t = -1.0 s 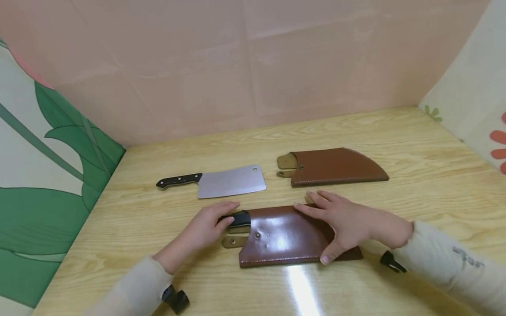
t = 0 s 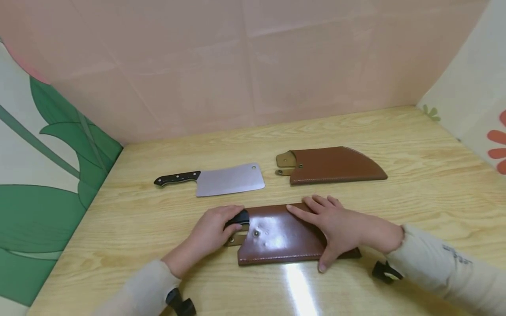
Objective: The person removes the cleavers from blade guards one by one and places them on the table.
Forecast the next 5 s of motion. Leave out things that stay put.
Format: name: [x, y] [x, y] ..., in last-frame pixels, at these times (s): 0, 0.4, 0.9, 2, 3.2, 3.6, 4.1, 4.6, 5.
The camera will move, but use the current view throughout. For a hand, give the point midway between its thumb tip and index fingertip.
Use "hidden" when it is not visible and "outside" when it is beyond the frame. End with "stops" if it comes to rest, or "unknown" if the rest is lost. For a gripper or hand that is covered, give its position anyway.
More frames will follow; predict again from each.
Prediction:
black-handled steel cleaver: [241, 217] [242, 216] [243, 216] [239, 204] [240, 202] [242, 202] [242, 203] stops
rectangular brown leather blade guard: [296, 233] [296, 233] [296, 232] [297, 220] [299, 215] [300, 214] [301, 215] stops
left hand: [253, 216] [253, 216] [252, 215] [248, 203] [248, 201] [249, 203] [249, 205] stops
right hand: [310, 238] [310, 237] [311, 236] [316, 223] [315, 220] [316, 219] [318, 220] stops

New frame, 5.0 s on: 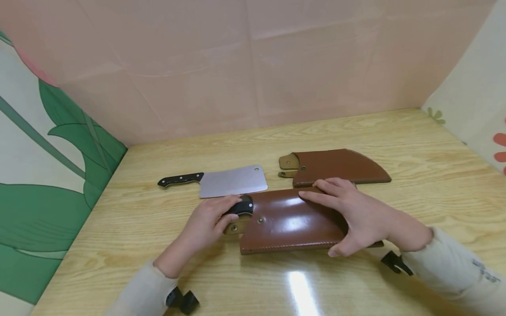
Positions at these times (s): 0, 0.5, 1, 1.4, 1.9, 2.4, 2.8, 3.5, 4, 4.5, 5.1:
black-handled steel cleaver: [245, 207] [246, 209] [247, 209] [248, 210] [248, 211] [251, 214] [252, 216] [252, 219] [251, 220] [248, 223] [247, 224]
rectangular brown leather blade guard: [305, 219] [308, 221] [310, 221] [310, 222] [311, 221] [314, 223] [315, 223] [317, 224] [318, 223] [321, 224] [322, 224]
left hand: [249, 208] [248, 208] [247, 209] [247, 210] [245, 210] [244, 211] [242, 212] [240, 213] [238, 213] [231, 214] [229, 214]
right hand: [323, 223] [326, 225] [328, 225] [329, 227] [329, 227] [332, 227] [333, 228] [334, 229] [335, 230] [339, 230] [340, 231]

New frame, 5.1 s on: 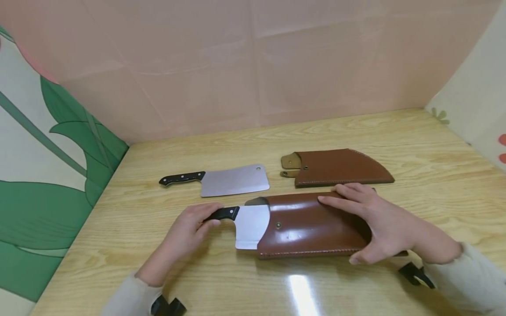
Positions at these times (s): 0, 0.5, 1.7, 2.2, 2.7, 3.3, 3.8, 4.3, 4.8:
black-handled steel cleaver: [248, 223] [248, 223] [244, 224] [241, 224] [239, 224] [235, 223] [232, 224] [228, 225] [224, 225]
rectangular brown leather blade guard: [325, 224] [327, 225] [336, 225] [341, 222] [345, 221] [349, 221] [351, 221] [355, 221] [359, 221]
left hand: [230, 213] [228, 213] [219, 214] [214, 214] [209, 214] [204, 214] [200, 215] [196, 216] [192, 217]
right hand: [343, 231] [345, 232] [355, 230] [359, 228] [365, 227] [369, 226] [371, 226] [376, 227] [379, 226]

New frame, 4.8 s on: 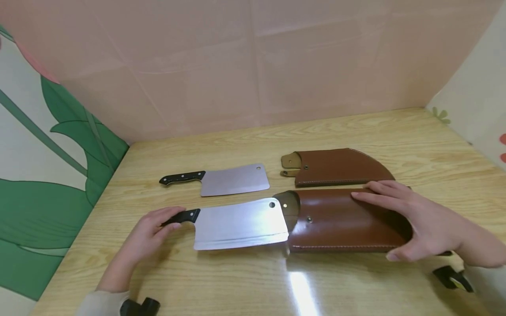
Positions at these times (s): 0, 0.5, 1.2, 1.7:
rectangular brown leather blade guard: [359, 220] [368, 218] [377, 218] [373, 217]
right hand: [380, 225] [389, 224] [394, 222] [389, 222]

